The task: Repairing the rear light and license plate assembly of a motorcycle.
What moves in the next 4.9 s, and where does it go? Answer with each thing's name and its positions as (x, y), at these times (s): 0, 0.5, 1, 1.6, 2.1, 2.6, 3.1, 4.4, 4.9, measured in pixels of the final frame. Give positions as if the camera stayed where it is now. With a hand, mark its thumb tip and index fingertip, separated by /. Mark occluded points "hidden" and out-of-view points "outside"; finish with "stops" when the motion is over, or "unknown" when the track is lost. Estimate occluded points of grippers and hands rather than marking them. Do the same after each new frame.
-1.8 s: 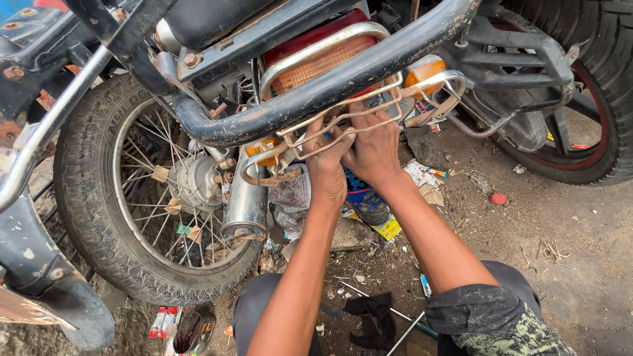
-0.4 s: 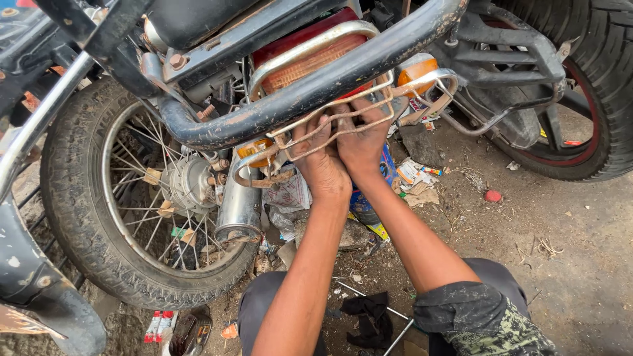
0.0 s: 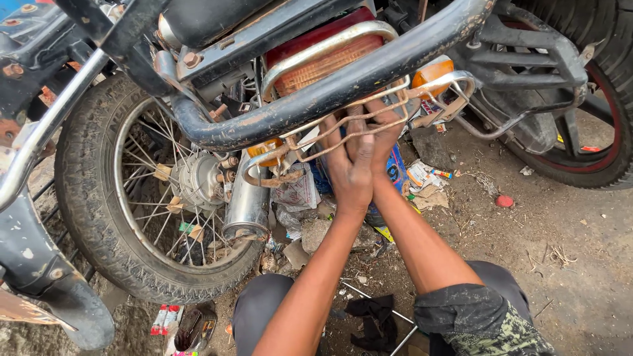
left hand: (371, 134)/(331, 108) (386, 134)/(333, 101) (379, 136)/(328, 104) (384, 133)/(343, 102) (382, 132)/(338, 100) (377, 135)/(348, 103) (374, 132)/(336, 104) (357, 135)/(331, 106) (360, 129)/(338, 102)
right hand: (352, 104)/(352, 101) (345, 117)/(343, 106) (350, 125)/(343, 108) (347, 120)/(347, 100) (348, 122)/(347, 113) (346, 123)/(347, 111) (348, 120)/(347, 104) (342, 110)/(342, 105) (345, 107)/(346, 109)

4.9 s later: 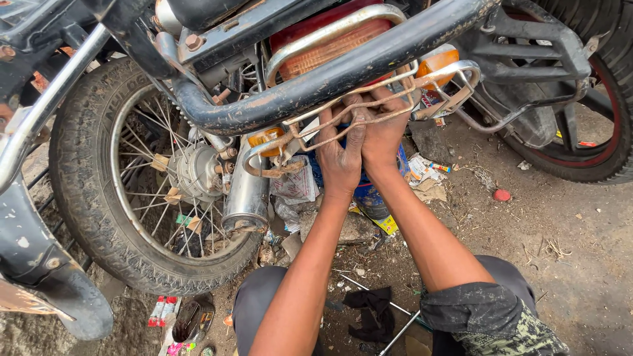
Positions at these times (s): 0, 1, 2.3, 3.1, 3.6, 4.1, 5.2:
left hand: (364, 119)/(341, 91) (371, 124)/(343, 98) (362, 120)/(343, 96) (359, 125)/(334, 92) (347, 109)/(334, 93) (327, 97)/(327, 94) (338, 230)/(336, 204)
right hand: (348, 96)/(349, 98) (351, 109)/(361, 82) (338, 115)/(349, 92) (344, 128)/(365, 82) (350, 123)/(370, 80) (355, 107)/(363, 84) (358, 195)/(366, 193)

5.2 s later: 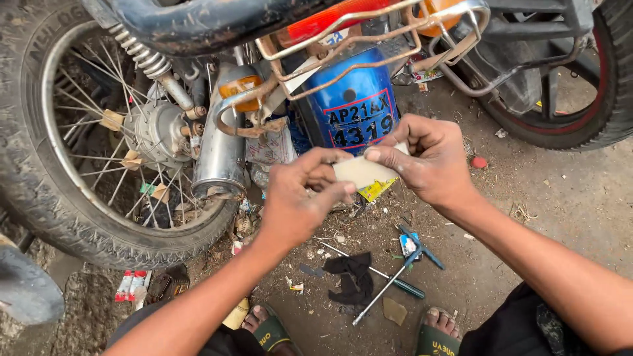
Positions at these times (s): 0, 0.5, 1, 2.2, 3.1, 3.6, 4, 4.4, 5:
small translucent white plastic lens: (368, 170) (316, 201) (328, 239) (334, 209) hidden hidden hidden hidden hidden
black cloth rag: (351, 278) (351, 278) (355, 258) (344, 230) (349, 234) (346, 233) (347, 240) (343, 236) (344, 235)
left hand: (351, 186)/(350, 161) (293, 180)/(305, 173) (297, 220)/(327, 209) (323, 204)/(339, 193) (331, 222)/(350, 221) (327, 217)/(346, 222) (332, 221)/(347, 228) (330, 216)/(341, 225) (333, 215)/(342, 223)
right hand: (373, 153)/(380, 152) (339, 221)/(326, 202) (361, 242)/(362, 239) (338, 225)/(342, 219) (349, 221)/(347, 213) (352, 226)/(353, 218) (345, 226)/(346, 219) (347, 222)/(349, 214) (349, 224)/(350, 215)

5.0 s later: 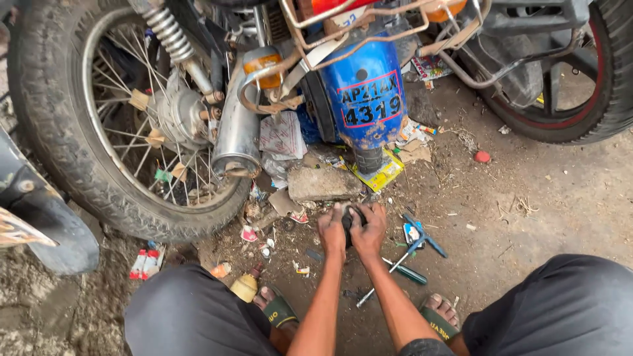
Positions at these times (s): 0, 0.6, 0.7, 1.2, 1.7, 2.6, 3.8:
small translucent white plastic lens: hidden hidden hidden (334, 206) (334, 192) (336, 210) (335, 215)
left hand: (338, 204)/(346, 211) (334, 200)/(348, 208) (332, 204)/(344, 210) (325, 190)/(337, 186) (328, 189)/(340, 172) (304, 194)/(342, 190) (308, 193)/(341, 195)
right hand: (354, 210)/(355, 201) (352, 211)/(352, 204) (348, 216)/(349, 208) (342, 216)/(342, 207) (340, 205)/(340, 199) (342, 211)/(339, 204) (340, 218)/(339, 210)

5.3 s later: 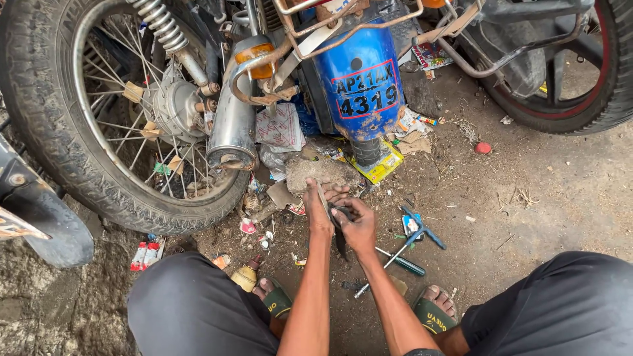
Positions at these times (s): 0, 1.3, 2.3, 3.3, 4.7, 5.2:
small translucent white plastic lens: (322, 199) (316, 194) (325, 190) hidden (332, 195) (347, 190)
black cloth rag: (340, 227) (340, 238) (342, 230) (336, 203) (344, 230) (349, 210)
left hand: (307, 178)/(327, 181) (289, 177)/(326, 174) (299, 169)/(332, 172) (311, 177)/(355, 171) (311, 180)/(341, 178) (334, 188)/(357, 191)
right hand: (332, 212)/(334, 205) (327, 222)/(325, 218) (336, 217)/(331, 208) (331, 198)/(329, 190) (338, 201)/(341, 195) (345, 208)/(337, 197)

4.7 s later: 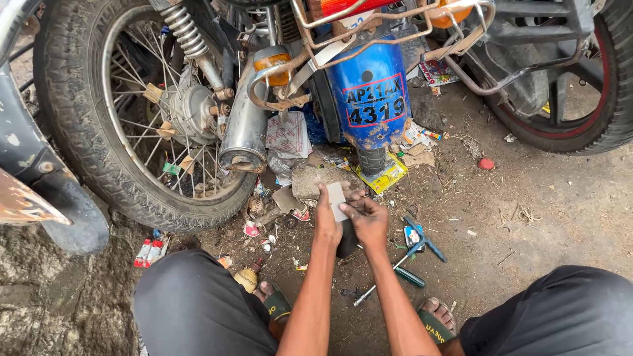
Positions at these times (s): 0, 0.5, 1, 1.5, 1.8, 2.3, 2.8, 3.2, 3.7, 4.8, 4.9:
small translucent white plastic lens: (337, 201) (351, 196) hidden hidden hidden (347, 228) (332, 210) (341, 217) (354, 226) (330, 204) (328, 202)
black cloth rag: (347, 235) (353, 216) (341, 218) (328, 222) (345, 219) (371, 220) (348, 226) hidden hidden (341, 209) (334, 219)
left hand: (317, 185)/(346, 184) (339, 194)/(361, 198) (325, 190)/(349, 182) (302, 190)/(332, 179) (324, 195)/(348, 194) (315, 200)/(339, 195) (315, 198)/(338, 191) (340, 200)/(364, 204) (333, 200)/(366, 202) (328, 197)/(346, 192) (315, 195)/(335, 187)
right hand: (342, 207)/(346, 201) (349, 213)/(342, 202) (335, 218)/(331, 205) (329, 223)/(328, 207) (341, 215)/(337, 201) (366, 202)/(363, 218) (338, 223)/(336, 216) (357, 206)/(367, 183) (357, 203)/(361, 180) (345, 216)/(346, 192) (338, 224)/(332, 198)

